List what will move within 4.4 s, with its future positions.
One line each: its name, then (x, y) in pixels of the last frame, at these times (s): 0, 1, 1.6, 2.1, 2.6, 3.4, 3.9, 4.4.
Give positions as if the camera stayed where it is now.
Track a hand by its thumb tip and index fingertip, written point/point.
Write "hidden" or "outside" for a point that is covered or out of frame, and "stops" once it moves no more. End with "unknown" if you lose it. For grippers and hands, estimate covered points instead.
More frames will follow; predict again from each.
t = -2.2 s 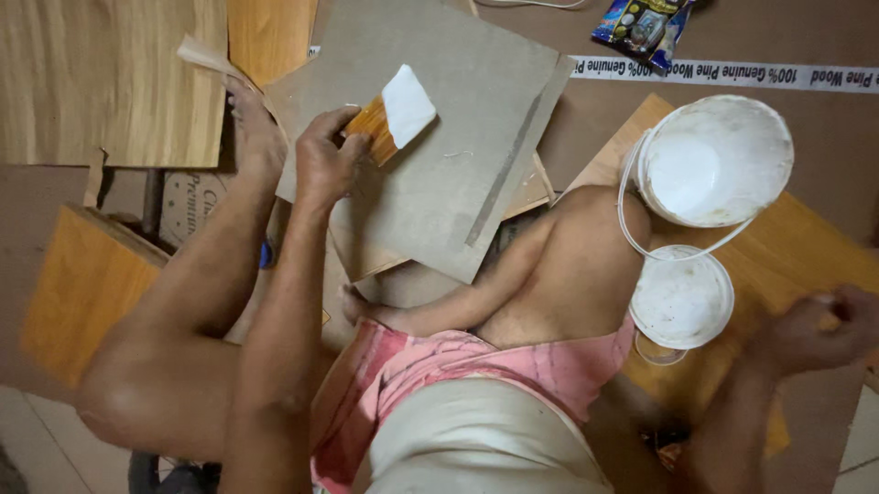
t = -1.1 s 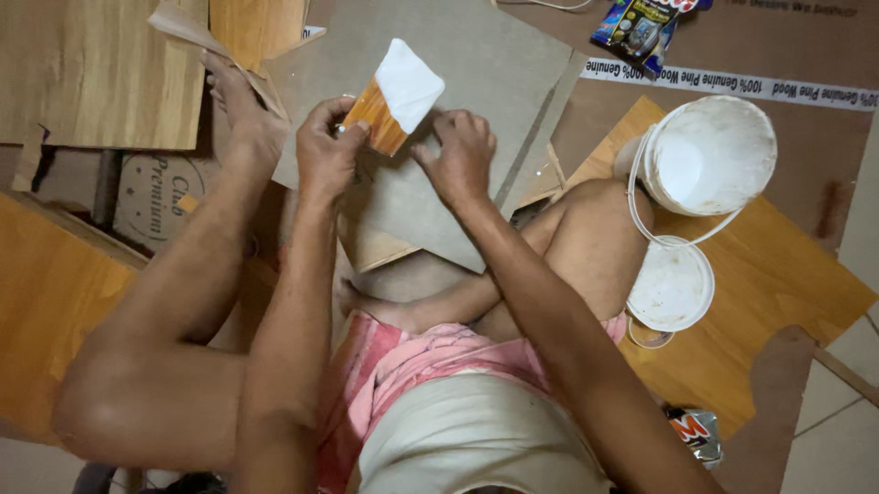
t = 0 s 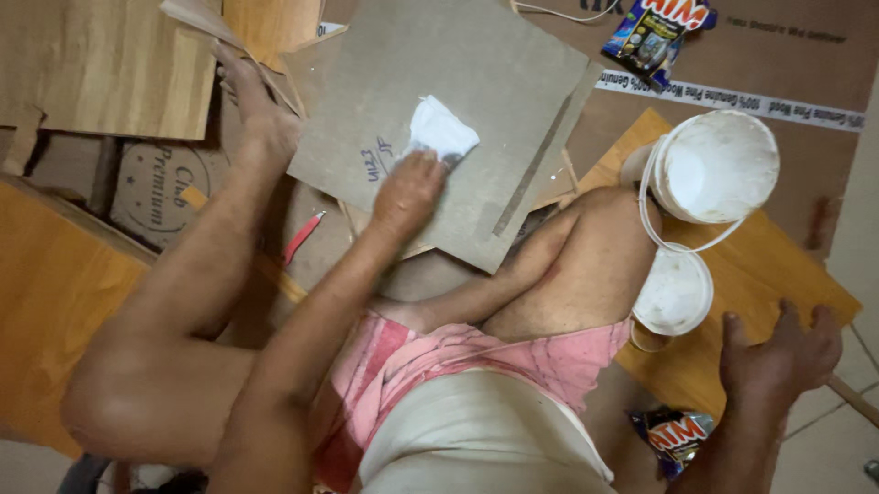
small wood-grain glue spreader: (437, 140) (379, 159) (345, 180) (345, 159) (384, 170) (453, 208) (409, 198) (354, 121)
left hand: (436, 179)/(444, 161) (366, 167)/(366, 165) (328, 186)/(317, 191) (331, 173)/(326, 171) (384, 187)/(381, 181) (434, 220)/(444, 205) (384, 215)/(393, 196) (335, 132)/(336, 125)
right hand: (731, 321)/(783, 309) (514, 191)/(544, 146) (506, 191)/(530, 140) (509, 194)/(534, 145) (509, 194)/(536, 143) (511, 194)/(534, 143) stops

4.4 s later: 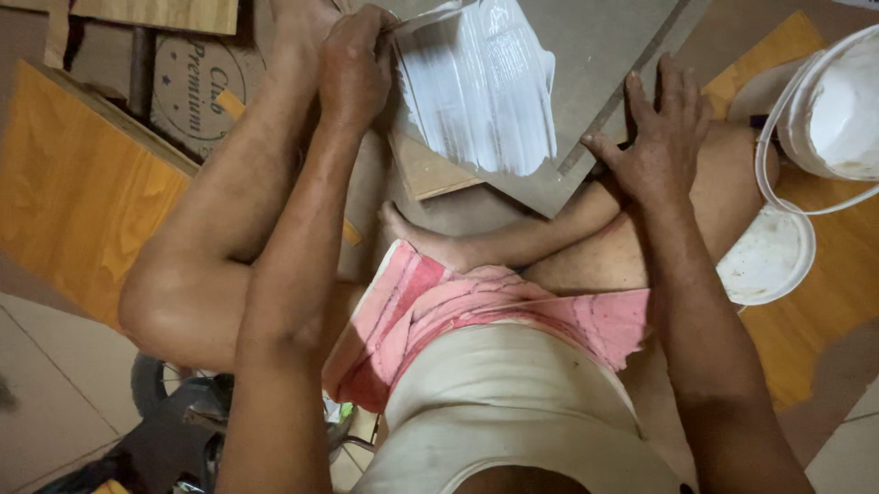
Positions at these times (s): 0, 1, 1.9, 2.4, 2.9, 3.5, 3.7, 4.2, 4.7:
small wood-grain glue spreader: (412, 23) (412, 152) (399, 114) (367, 105) (340, 143) (341, 216) (316, 170) (352, 106) (552, 175)
gray laminate sheet: (529, 48) (460, 63) (462, 75) (457, 64) (448, 57) (450, 50) (458, 43) (460, 78) (457, 82)
left hand: (385, 35)/(388, 26) (379, 163)/(389, 148) (368, 133)/(377, 120) (334, 126)/(337, 121) (311, 157)/(308, 155) (307, 227)/(313, 217) (295, 195)/(295, 187) (348, 135)/(341, 126) (524, 193)/(524, 186)
right hand: (586, 146)/(633, 84) (590, 105)/(617, 33) (595, 110)/(606, 28) (592, 106)/(603, 13) (597, 99)/(608, 6) (592, 102)/(605, 14) (599, 103)/(613, 15) (596, 117)/(608, 41) (587, 115)/(602, 44)

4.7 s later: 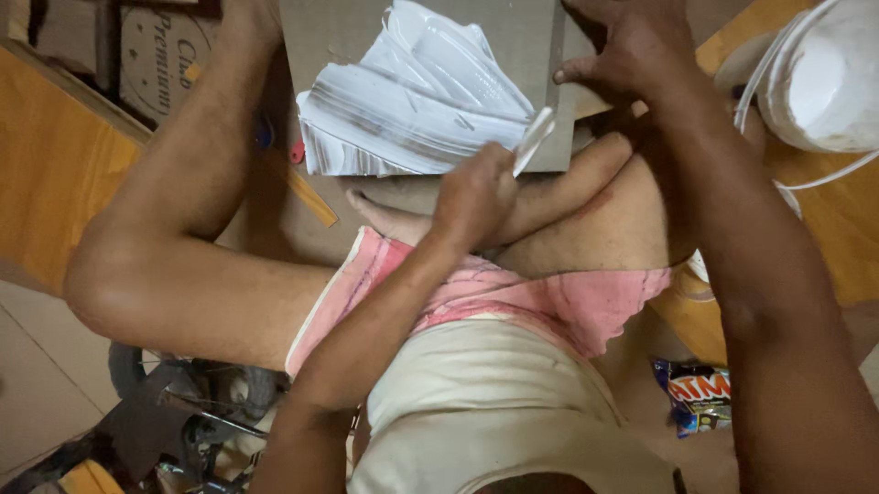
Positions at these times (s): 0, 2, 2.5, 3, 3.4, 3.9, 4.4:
small wood-grain glue spreader: (529, 145) (538, 146) (458, 135) (543, 114) (588, 157) (603, 205) (593, 202)
gray laminate sheet: (423, 48) (432, 40) (435, 25) (437, 16) (442, 23) (452, 29) (451, 24)
left hand: (501, 165)/(500, 158) (527, 157)/(518, 163) (447, 154)/(436, 159) (520, 142)/(520, 136) (552, 178)/(547, 176) (559, 221)/(572, 208) (548, 213)/(563, 203)
right hand: (562, 80)/(574, 2) (556, 81)/(572, 3) (655, 89)/(655, 77) (613, 166)/(571, 158) (641, 163)/(567, 160) (654, 168)/(572, 149) (657, 170)/(576, 149)

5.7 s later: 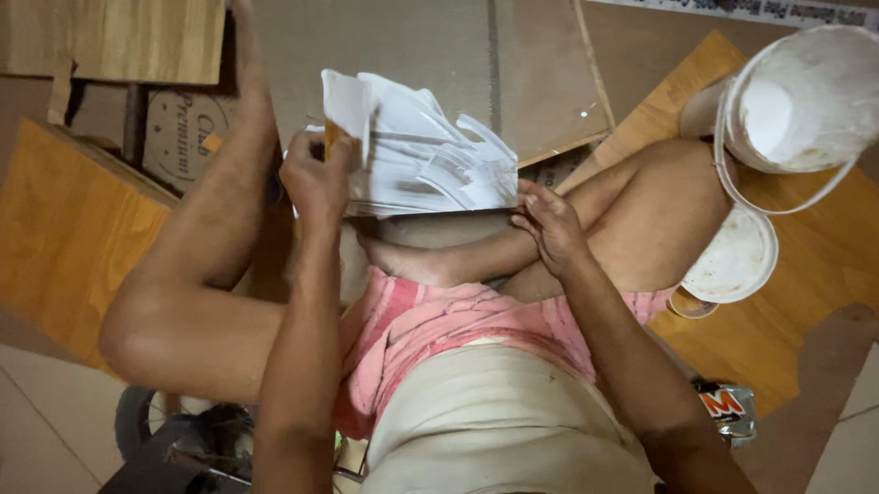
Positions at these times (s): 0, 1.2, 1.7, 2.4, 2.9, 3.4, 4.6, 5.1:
small wood-grain glue spreader: (345, 118) (270, 104) (324, 93) (318, 91) (381, 82) (317, 66) hidden (381, 79)
gray laminate sheet: (387, 89) (397, 79) (442, 42) (434, 46) (430, 37) (439, 45) (439, 30) (432, 29)
left hand: (344, 138)/(334, 137) (267, 115)/(270, 111) (316, 103)/(315, 106) (310, 103)/(312, 105) (368, 111)/(360, 108) (309, 83)/(308, 86) outside (360, 87)/(352, 91)
right hand: (531, 198)/(520, 184) (537, 199)/(527, 184) (619, 117)/(615, 101) (610, 103)/(631, 73) outside outside outside outside

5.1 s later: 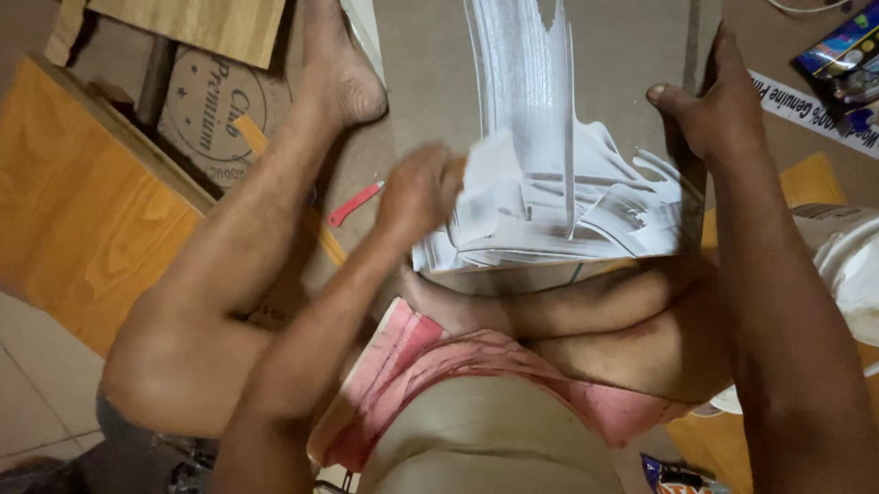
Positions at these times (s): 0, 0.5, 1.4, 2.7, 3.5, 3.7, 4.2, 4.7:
small wood-grain glue spreader: (481, 165) (456, 141) (409, 98) (433, 17) (431, 16) (414, 121) (408, 21) outside
gray laminate sheet: (547, 117) (551, 110) (549, 107) (560, 105) (558, 102) (559, 103) (553, 102) (537, 118)
left hand: (456, 167)/(445, 167) outside (398, 140)/(410, 133) (399, 47)/(405, 42) (394, 25)/(401, 11) (375, 141)/(385, 124) (392, 70)/(393, 65) (353, 17)/outside
right hand: (649, 96)/(721, 22) (651, 97)/(726, 22) (654, 93)/(710, 28) (655, 88)/(702, 22) (660, 85)/(705, 22) (661, 86)/(702, 23) (648, 88)/(705, 27) (626, 98)/(698, 24)

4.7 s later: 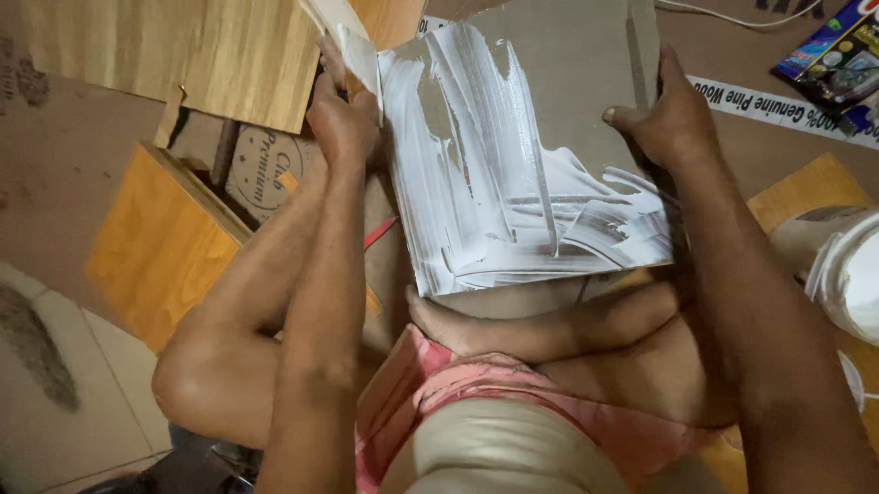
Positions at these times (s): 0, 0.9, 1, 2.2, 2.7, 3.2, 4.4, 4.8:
small wood-grain glue spreader: (357, 63) outside (439, 11) outside outside (554, 80) outside outside
left hand: (357, 89)/(345, 78) (493, 30)/(485, 28) (443, 42)/(437, 44) (547, 0)/outside (552, 2)/(545, 1) (509, 102)/(515, 94) (561, 11)/(554, 10) (580, 27)/(582, 8)

